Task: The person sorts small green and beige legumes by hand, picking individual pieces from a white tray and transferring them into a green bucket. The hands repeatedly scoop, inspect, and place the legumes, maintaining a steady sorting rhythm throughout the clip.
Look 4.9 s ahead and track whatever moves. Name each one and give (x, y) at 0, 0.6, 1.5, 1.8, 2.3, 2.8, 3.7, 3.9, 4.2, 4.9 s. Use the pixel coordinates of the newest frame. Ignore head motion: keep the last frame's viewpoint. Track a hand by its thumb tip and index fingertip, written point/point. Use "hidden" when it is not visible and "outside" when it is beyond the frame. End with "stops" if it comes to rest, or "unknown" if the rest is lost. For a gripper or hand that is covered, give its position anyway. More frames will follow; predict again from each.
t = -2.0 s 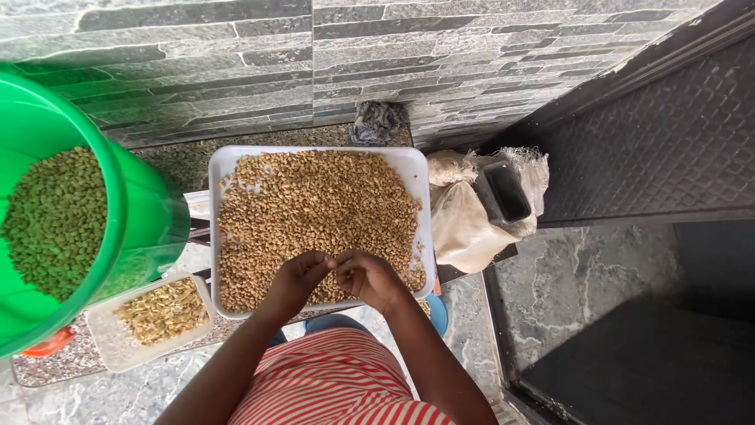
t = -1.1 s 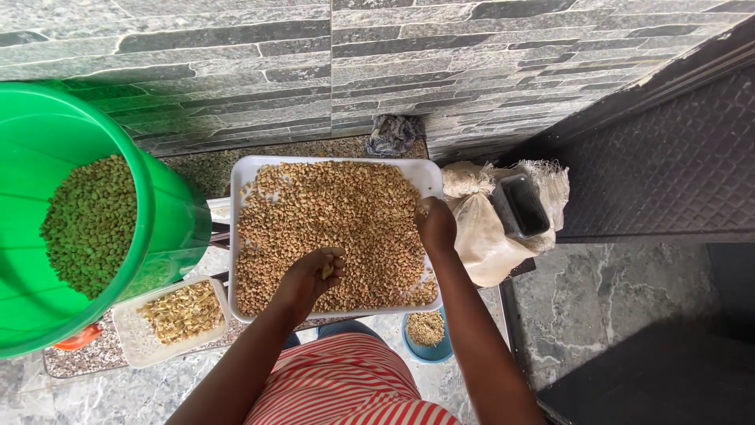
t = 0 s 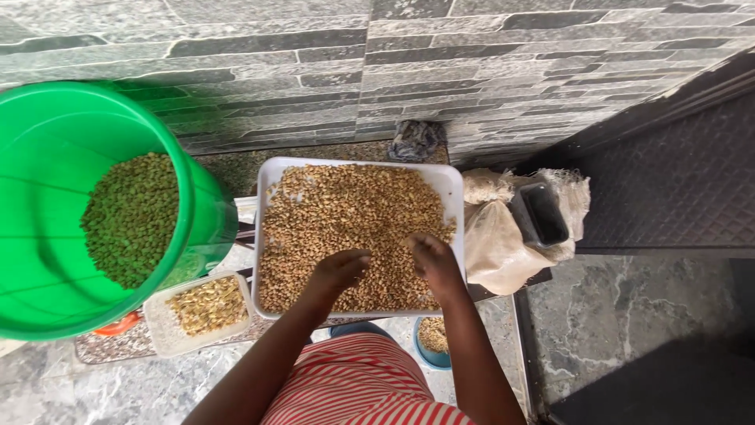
handful of pale legume husks: hidden hidden (371, 263) (371, 268) (369, 275) hidden hidden hidden hidden (369, 284)
left hand: (364, 263)/(370, 259) (379, 262)/(378, 271) (372, 242)/(380, 252) (379, 251)/(383, 259) (375, 247)/(382, 256) (379, 257)/(377, 274) (377, 260)/(380, 275) (377, 261)/(380, 272) (379, 269)/(383, 277) (376, 269)/(375, 279)
right hand: (412, 245)/(406, 244) (387, 266)/(385, 260) (380, 261)/(382, 255) (390, 264)/(391, 257) (371, 277)/(382, 276) (384, 269)/(379, 258) (384, 270)/(377, 257) (384, 270)/(381, 260) (388, 274)/(381, 263) (388, 282)/(385, 274)

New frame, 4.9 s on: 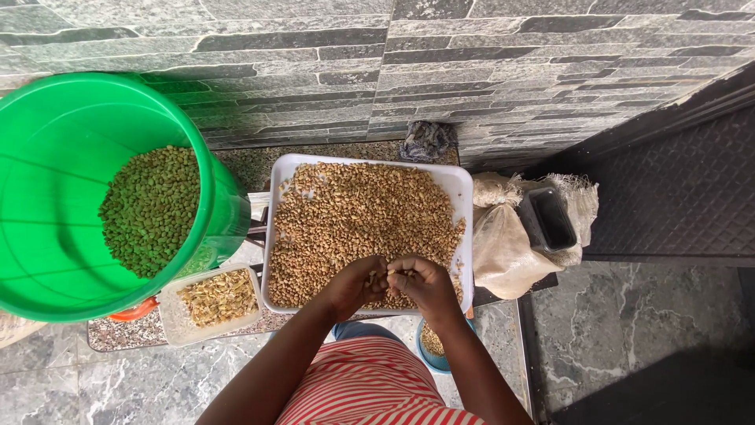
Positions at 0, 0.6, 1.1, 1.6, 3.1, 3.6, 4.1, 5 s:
handful of pale legume husks: (373, 280) hidden hidden (372, 283) (339, 289) hidden hidden hidden
left hand: (380, 266)/(378, 276) (388, 265)/(393, 271) (386, 266)/(393, 265) (371, 264)/(387, 275) (344, 263)/(341, 281) (374, 263)/(376, 254) (348, 280)/(349, 286) (336, 279)/(343, 291)
right hand: (392, 278)/(389, 271) (394, 273)/(391, 259) (397, 274)/(396, 266) (386, 284)/(387, 277) (418, 211)/(425, 206) (384, 262)/(376, 265) (349, 291)/(348, 295) (341, 294)/(343, 285)

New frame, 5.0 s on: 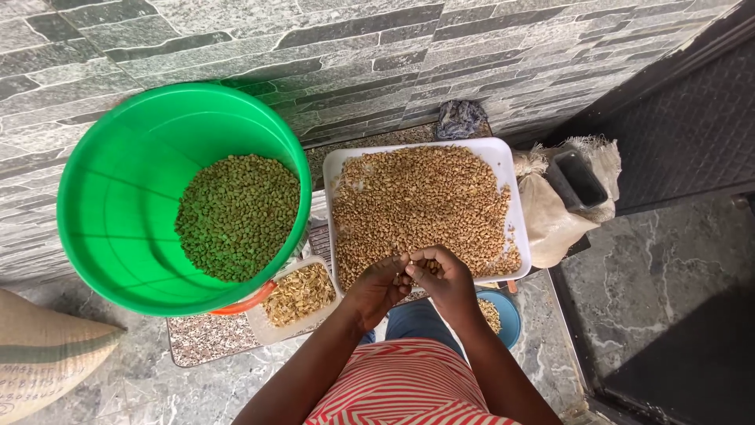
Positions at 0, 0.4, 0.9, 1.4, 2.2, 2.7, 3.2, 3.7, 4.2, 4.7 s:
handful of pale legume husks: hidden hidden hidden (385, 250) (400, 242) (395, 246) (391, 260) hidden hidden hidden
left hand: (402, 255)/(409, 266) (399, 258)/(411, 253) (401, 254)/(407, 248) (385, 235)/(395, 237) (398, 227)/(411, 229) (395, 229)/(406, 231) (390, 237)/(394, 248) (385, 237)/(390, 250) (420, 252)/(422, 257) (409, 257)/(412, 255)
right hand: (412, 267)/(410, 259) (420, 254)/(413, 254) (415, 251)/(414, 251) (459, 206)/(464, 199) (435, 220)/(426, 218) (441, 221)/(441, 224) (451, 204)/(457, 199) (496, 218)/(496, 230) (433, 246)/(427, 246) (425, 252)/(420, 262)

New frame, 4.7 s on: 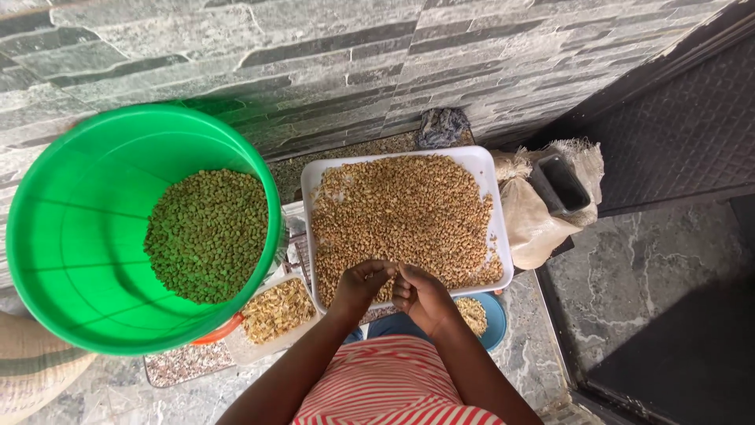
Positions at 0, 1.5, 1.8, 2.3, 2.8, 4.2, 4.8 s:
left hand: (390, 269)/(393, 267) (376, 261)/(384, 269) (382, 265)/(387, 276) (375, 269)/(384, 272) (344, 268)/(354, 270) (387, 277)/(391, 278) (371, 272)/(377, 277)
right hand: (405, 265)/(400, 275) (393, 274)/(388, 261) (391, 277)/(389, 266) (415, 268)/(412, 269) (410, 203)/(415, 202) (401, 269)/(399, 270) (404, 269)/(393, 273)

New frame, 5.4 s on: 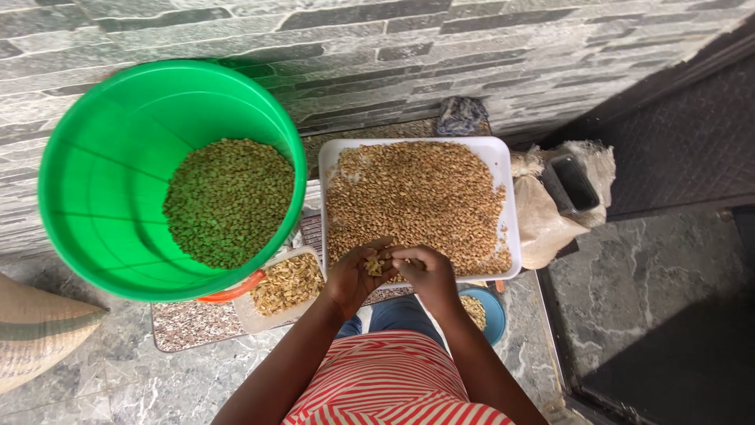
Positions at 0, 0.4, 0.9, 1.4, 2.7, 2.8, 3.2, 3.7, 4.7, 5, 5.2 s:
handful of pale legume husks: (375, 264) (375, 270) (380, 265) (380, 263) (354, 270) (353, 268) hidden hidden hidden hidden hidden
small handful of shelled beige beans: (418, 263) (420, 258) (422, 253) (418, 253) hidden hidden hidden hidden hidden hidden (402, 272)
left hand: (367, 249)/(389, 240) (369, 250)/(394, 244) (375, 247)/(396, 246) (372, 245)/(394, 244) (351, 251)/(359, 257) (353, 248)/(362, 254) (365, 250)/(370, 259) (357, 248)/(362, 258) (394, 256)/(401, 248) (394, 257)/(401, 253) (386, 247)/(398, 245)
right hand: (395, 265)/(395, 258) (386, 262)/(383, 254) (430, 234)/(422, 237) (424, 251)/(418, 238) (390, 195)/(390, 197) (390, 202)/(389, 203) (401, 206)/(401, 200) (421, 201)/(418, 192) (403, 251)/(394, 259) stops

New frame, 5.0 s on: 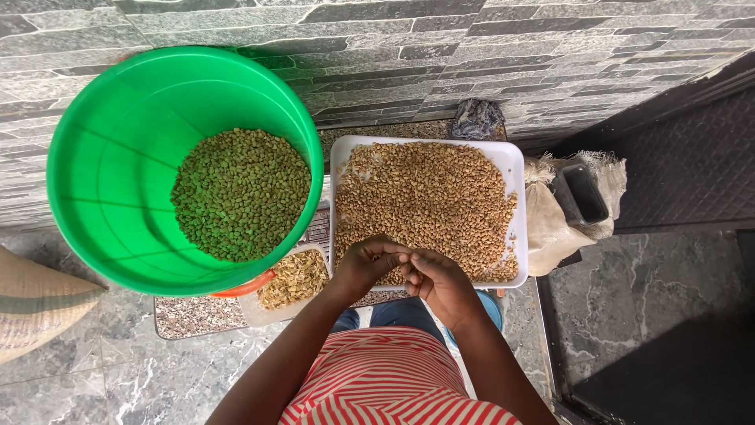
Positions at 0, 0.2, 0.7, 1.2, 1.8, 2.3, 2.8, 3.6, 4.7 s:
handful of pale legume husks: hidden hidden (385, 251) (384, 258) (376, 277) hidden hidden hidden hidden
small handful of shelled beige beans: hidden (409, 274) hidden hidden (402, 265) (409, 266) (342, 189) hidden hidden
left hand: (402, 258)/(409, 254) (394, 248)/(407, 246) (369, 234)/(392, 230) (363, 234)/(398, 224) (375, 254)/(394, 254) (298, 280)/(305, 270) (346, 288)/(366, 256) (353, 281)/(356, 258) (407, 240)/(412, 237)
right hand: (418, 254)/(402, 255) (415, 254)/(401, 254) (377, 281)/(374, 266) (383, 270)/(376, 257) (413, 250)/(405, 248) (415, 259)/(402, 249) (422, 198)/(411, 140) (379, 230)/(394, 216) (482, 203)/(472, 204)

